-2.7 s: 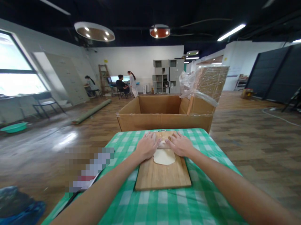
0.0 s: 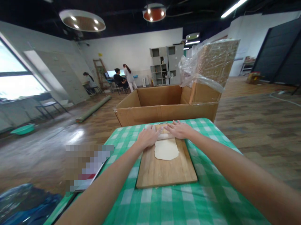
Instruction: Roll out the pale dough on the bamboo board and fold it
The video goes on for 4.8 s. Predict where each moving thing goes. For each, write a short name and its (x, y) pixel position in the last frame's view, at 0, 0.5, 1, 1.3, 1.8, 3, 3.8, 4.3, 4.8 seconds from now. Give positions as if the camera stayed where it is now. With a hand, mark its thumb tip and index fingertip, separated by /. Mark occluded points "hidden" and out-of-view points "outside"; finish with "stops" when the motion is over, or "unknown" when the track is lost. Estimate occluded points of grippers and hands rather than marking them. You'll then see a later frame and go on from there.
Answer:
wooden rolling pin: (164, 136) (164, 139) (165, 143) (164, 149) (166, 141) (164, 141) (165, 148) (164, 138) (163, 134)

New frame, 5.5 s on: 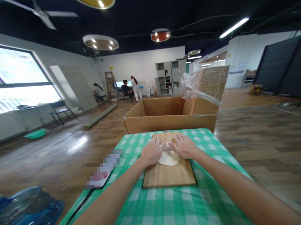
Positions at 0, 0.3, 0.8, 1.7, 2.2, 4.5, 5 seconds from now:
wooden rolling pin: (167, 148) (168, 153) (168, 154) (167, 142) (168, 146) (168, 147) (169, 157)
left hand: (165, 146)/(162, 141) (168, 159)/(161, 147) (170, 163)/(161, 147) (165, 137)/(163, 132) (166, 142)/(161, 137) (164, 145)/(161, 140) (166, 171)/(160, 151)
right hand: (170, 144)/(174, 137) (172, 158)/(176, 143) (172, 161)/(176, 144) (169, 137)/(169, 133) (170, 143)/(173, 137) (171, 143)/(174, 137) (176, 161)/(177, 147)

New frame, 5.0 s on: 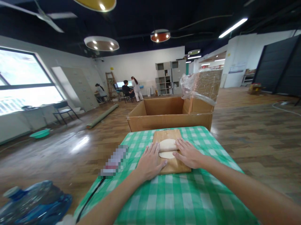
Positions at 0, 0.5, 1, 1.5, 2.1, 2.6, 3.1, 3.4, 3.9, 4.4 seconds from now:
wooden rolling pin: (168, 149) (165, 146) (167, 146) (167, 157) (168, 158) (167, 148) (166, 148) (167, 152) (168, 158) (167, 153)
left hand: (166, 161)/(160, 145) (166, 156)/(161, 144) (164, 142)/(165, 140) (167, 157)/(163, 146) (167, 171)/(162, 153) (161, 145)/(163, 142) (163, 143)/(162, 139) (164, 150)/(163, 142) (166, 174)/(162, 152) (167, 159)/(163, 146)
right hand: (175, 152)/(175, 142) (170, 143)/(167, 140) (169, 141)/(171, 136) (171, 153)/(173, 146) (171, 170)/(174, 149) (169, 147)/(169, 144) unknown

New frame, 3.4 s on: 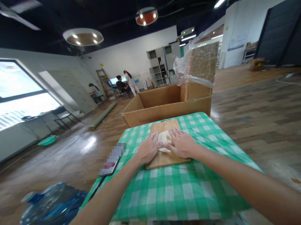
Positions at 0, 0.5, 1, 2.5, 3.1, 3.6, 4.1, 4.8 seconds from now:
wooden rolling pin: (165, 145) (165, 151) (164, 146) (160, 139) (170, 126) (169, 127) (170, 128) (169, 126)
pale dough sheet: (165, 141) (165, 141) (165, 141) (165, 141) (164, 142) (169, 145) (170, 150) (160, 143)
left hand: (161, 143)/(160, 135) (165, 167)/(159, 145) (164, 152)/(160, 139) (141, 126)/(143, 127) (161, 136)/(158, 134) (166, 141)/(160, 139) (166, 143)/(164, 142) (151, 134)/(151, 140)
right hand: (165, 146)/(169, 132) (169, 170)/(169, 144) (169, 146)/(168, 136) (165, 141)/(167, 137) (175, 129)/(177, 129) (175, 130)/(176, 130) (176, 130)/(176, 130) (172, 130)/(176, 129)

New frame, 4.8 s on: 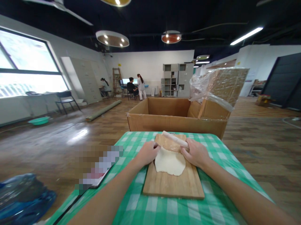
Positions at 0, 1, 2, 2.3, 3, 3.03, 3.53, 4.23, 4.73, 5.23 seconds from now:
wooden rolling pin: (179, 141) (172, 151) (177, 156) (177, 156) (172, 151) (171, 151) (171, 149) (171, 147) (171, 147) (172, 152)
left hand: (157, 146)/(155, 153) (166, 145)/(168, 142) (167, 151)/(165, 143) (167, 152)/(164, 144) (165, 146)/(166, 141) (165, 146)/(166, 140) (164, 145)/(168, 140) (165, 143)/(168, 138) (165, 143)/(168, 138) (168, 148)/(166, 140)
right hand: (183, 147)/(186, 148) (173, 151)/(171, 145) (170, 162)/(173, 147) (169, 162)/(173, 147) (173, 150)/(170, 147) (173, 150)/(170, 146) (174, 147)/(170, 142) (174, 143)/(169, 138) (175, 144)/(170, 139) (172, 152)/(175, 144)

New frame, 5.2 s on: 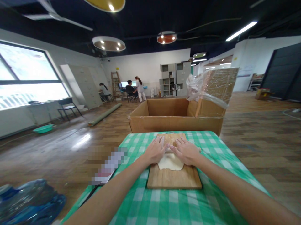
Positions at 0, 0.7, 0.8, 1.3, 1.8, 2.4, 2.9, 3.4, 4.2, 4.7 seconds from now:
wooden rolling pin: (173, 150) (174, 152) (175, 150) (175, 146) (175, 147) (174, 151) (173, 147) (173, 144) (177, 135) (181, 133)
left hand: (168, 146)/(166, 139) (170, 147)/(168, 139) (170, 145)/(168, 138) (169, 141)/(171, 137) (170, 141)/(168, 135) (169, 148)/(167, 143) (168, 142)/(169, 138) (166, 139)/(168, 134) (168, 153)/(165, 148) (169, 158)/(165, 157)
right hand: (172, 149)/(175, 143) (180, 153)/(177, 147) (181, 151)/(177, 146) (181, 144)/(177, 140) (178, 143)/(180, 137) (178, 148)/(179, 142) (176, 141)/(178, 135) (175, 138)/(178, 135) (181, 142)/(183, 141) (184, 139)/(187, 140)

